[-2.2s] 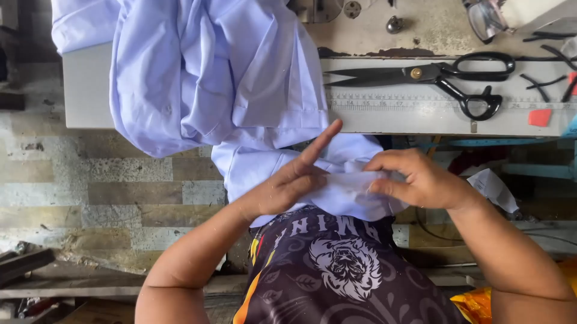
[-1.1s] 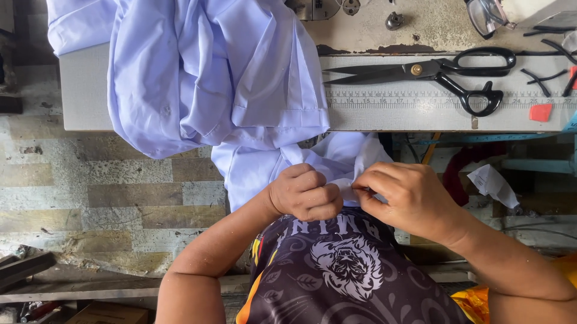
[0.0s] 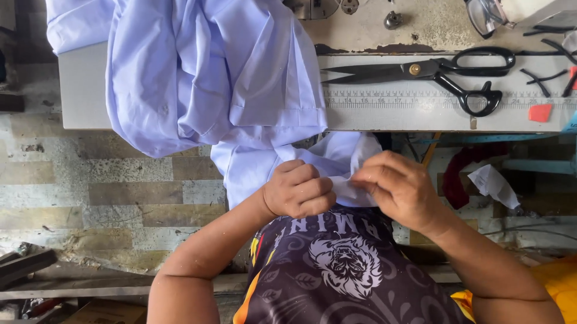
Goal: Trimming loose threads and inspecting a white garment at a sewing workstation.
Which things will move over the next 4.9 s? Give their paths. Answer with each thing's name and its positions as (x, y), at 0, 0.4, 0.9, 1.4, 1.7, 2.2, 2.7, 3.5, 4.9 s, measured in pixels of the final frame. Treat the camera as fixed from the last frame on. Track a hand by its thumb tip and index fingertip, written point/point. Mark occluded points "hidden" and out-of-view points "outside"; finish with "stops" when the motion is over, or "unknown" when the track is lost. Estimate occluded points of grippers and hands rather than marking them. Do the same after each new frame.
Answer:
white garment: (320, 167) (316, 161) (340, 171) (349, 179) (354, 188) (342, 160) (352, 188) (350, 188) (339, 164)
left hand: (328, 188)/(329, 197) (327, 192)/(327, 202) (334, 173)/(345, 190) (374, 195)/(349, 199) (360, 177)/(361, 191) (363, 182)/(361, 194) (356, 178)/(359, 187) (352, 174)/(356, 182) (355, 187)/(355, 194)
right hand: (356, 179)/(354, 178) (364, 191)/(362, 194) (396, 182)/(386, 182) (412, 173)/(407, 177) (406, 169)/(410, 159) (373, 188)/(376, 193) (402, 171)/(400, 171) (377, 182)/(372, 186) (377, 185)/(376, 190)

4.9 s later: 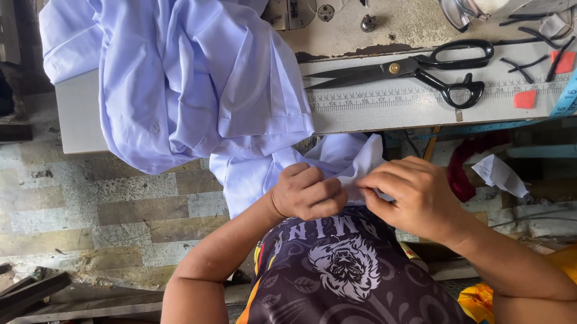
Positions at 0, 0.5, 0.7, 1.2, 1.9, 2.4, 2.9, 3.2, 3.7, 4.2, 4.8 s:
white garment: (325, 167) (323, 165) (327, 163) (329, 177) (332, 181) (335, 179) (339, 193) (333, 161) (338, 192) (337, 198) (329, 190)
left hand: (341, 189)/(343, 195) (336, 189)/(330, 196) (347, 197)/(339, 202) (323, 172)/(333, 168) (335, 152)/(331, 190) (353, 198)/(354, 196) (348, 181)/(350, 189) (354, 186)/(358, 193) (348, 181)/(348, 196) (351, 182)/(349, 198) (338, 200)/(344, 181)
right hand: (364, 185)/(363, 190) (379, 178)/(374, 184) (368, 186)/(362, 189) (356, 178)/(355, 174) (390, 178)/(382, 173) (381, 187)/(389, 175) (377, 185)/(380, 191) (367, 204)/(366, 207) (369, 194)/(369, 181) (366, 210)/(365, 212) (365, 189)/(370, 190)

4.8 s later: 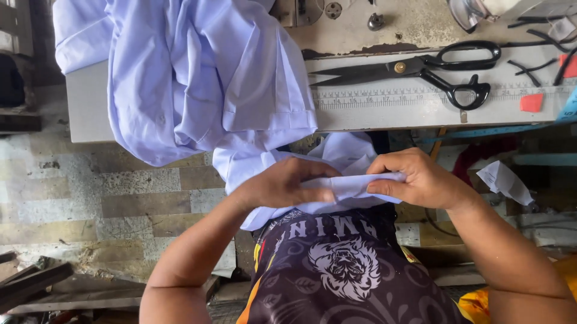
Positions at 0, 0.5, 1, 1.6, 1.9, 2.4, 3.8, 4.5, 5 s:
white garment: (329, 187) (332, 168) (335, 168) (329, 172) (342, 174) (338, 177) (344, 203) (333, 165) (332, 168)
left hand: (338, 196)/(344, 178) (339, 185)/(342, 192) (337, 196)/(346, 209) (311, 184)/(308, 190) (340, 175)/(337, 182) (356, 193)/(351, 149) (356, 192)/(367, 134) (339, 185)/(345, 190) (347, 193)/(345, 199)
right hand: (365, 187)/(370, 188) (381, 203)/(378, 194) (363, 185)/(370, 194) (382, 173)/(383, 175) (342, 190)/(358, 167) (403, 162)/(406, 151) (399, 192)/(362, 152) (382, 233)/(382, 196) (364, 187)/(369, 186)

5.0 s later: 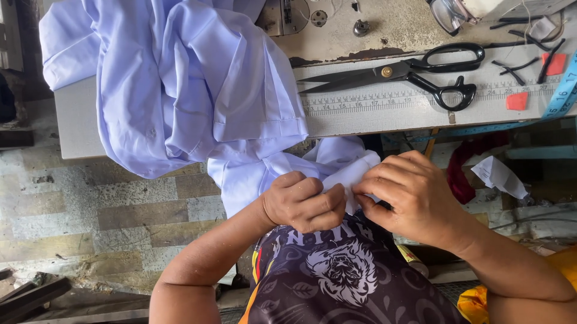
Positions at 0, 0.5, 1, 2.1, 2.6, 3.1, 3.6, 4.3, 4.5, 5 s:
white garment: (323, 173) (320, 171) (334, 176) (332, 201) (326, 188) (320, 185) (322, 173) (314, 175) stops
left hand: (338, 198)/(336, 204) (335, 191)/(330, 197) (335, 188)/(326, 188) (339, 182)/(336, 126) (321, 176)/(315, 119) (351, 208)/(335, 170) (338, 196)/(340, 196) (321, 197)/(326, 200) (320, 198)/(327, 204) (324, 193)/(327, 197)
right hand: (356, 191)/(359, 190) (371, 191)/(366, 198) (337, 192)/(354, 186) (350, 185)/(357, 188) (403, 135)/(400, 136) (358, 179)/(354, 173) (378, 193)/(367, 199) (346, 182)/(346, 189) (345, 187)/(348, 192) (361, 198)/(359, 201)

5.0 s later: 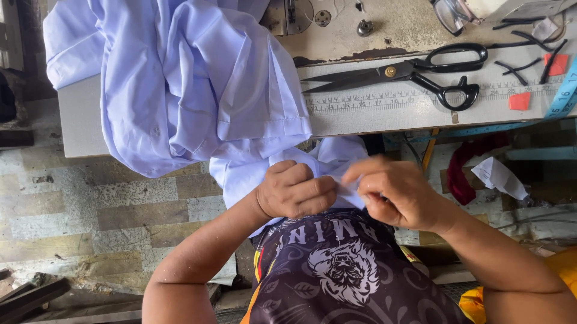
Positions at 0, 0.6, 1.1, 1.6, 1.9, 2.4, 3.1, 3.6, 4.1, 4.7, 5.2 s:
white garment: (320, 168) (331, 178) (328, 173) (321, 185) (314, 183) (319, 161) (323, 166) (320, 176) (322, 181) (325, 181) (318, 185)
black tailor's scissors: (402, 71) (402, 71) (402, 71) (402, 71) (414, 79) (419, 182) (420, 193) (418, 198) (411, 203) (418, 195) (409, 200)
left hand: (331, 190)/(333, 194) (338, 173)/(337, 166) (350, 177)/(344, 183) (340, 175)/(334, 179) (327, 162)/(319, 170) (339, 165)/(338, 160) (343, 179)/(342, 171) (337, 192)/(333, 193) (342, 191)/(338, 194) (345, 193)/(343, 193) (339, 197)/(335, 198)
right hand: (367, 195)/(365, 198) (351, 177)/(360, 155) (346, 176)/(352, 171) (359, 98)/(354, 66) (396, 73)/(380, 65) (389, 182)/(390, 177) (388, 191)/(381, 184) (388, 193)/(385, 190) (380, 194)/(372, 190) (391, 191)/(384, 187) (377, 192)/(367, 186)

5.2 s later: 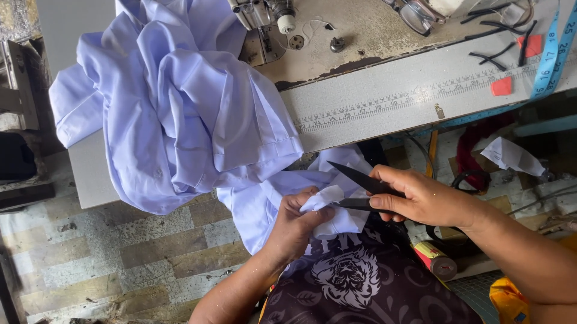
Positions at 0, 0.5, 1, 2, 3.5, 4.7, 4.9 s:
white garment: (314, 202) (317, 199) (301, 195) (358, 201) (296, 216) (272, 203) (275, 201)
black tailor's scissors: (404, 203) (423, 168) (369, 76) (361, 89) stops
left hand: (336, 211)/(332, 212) (333, 216)/(334, 208) (296, 176)/(295, 171) (248, 212)/(251, 194) (237, 209)/(244, 206) (163, 217)/(152, 190) (171, 178)/(180, 182)
right hand: (373, 200)/(362, 194) (394, 171)/(387, 168) (338, 70)/(317, 55) (503, 141)/(489, 130) unknown

